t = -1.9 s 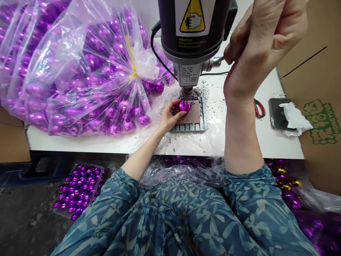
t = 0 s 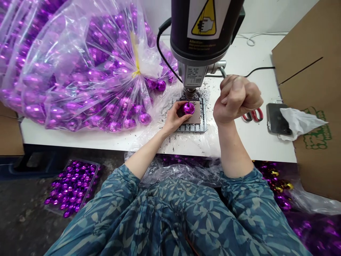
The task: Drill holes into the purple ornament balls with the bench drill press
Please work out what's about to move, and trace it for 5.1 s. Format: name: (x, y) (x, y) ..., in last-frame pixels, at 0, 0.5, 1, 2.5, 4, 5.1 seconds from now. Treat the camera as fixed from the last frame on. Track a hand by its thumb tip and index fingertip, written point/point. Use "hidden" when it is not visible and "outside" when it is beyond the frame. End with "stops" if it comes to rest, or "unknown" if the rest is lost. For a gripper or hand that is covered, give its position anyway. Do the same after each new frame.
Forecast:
shiny purple ornament ball: (189, 108) (184, 122) hidden hidden hidden hidden
shiny purple ornament ball: hidden hidden hidden (178, 104) (189, 108) (189, 108)
metal drill press feed lever: (223, 73) (228, 62) (227, 61) (228, 62) (227, 67) (226, 66)
left hand: (193, 115)/(186, 103) (190, 130)/(184, 118) (176, 146)/(183, 144) (180, 109)/(176, 98) (192, 115)/(187, 103) (192, 114)/(186, 104)
right hand: (241, 80)/(233, 99) outside/(259, 22) outside/(263, 31) outside/(253, 14) (270, 36)/(243, 76) (264, 34)/(243, 76)

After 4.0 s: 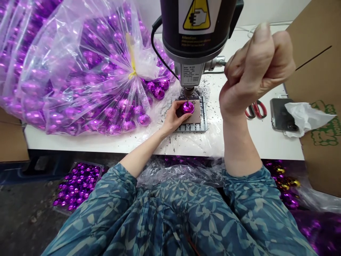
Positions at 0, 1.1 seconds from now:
right hand: (270, 26)/(242, 72) (263, 25)/(242, 72)

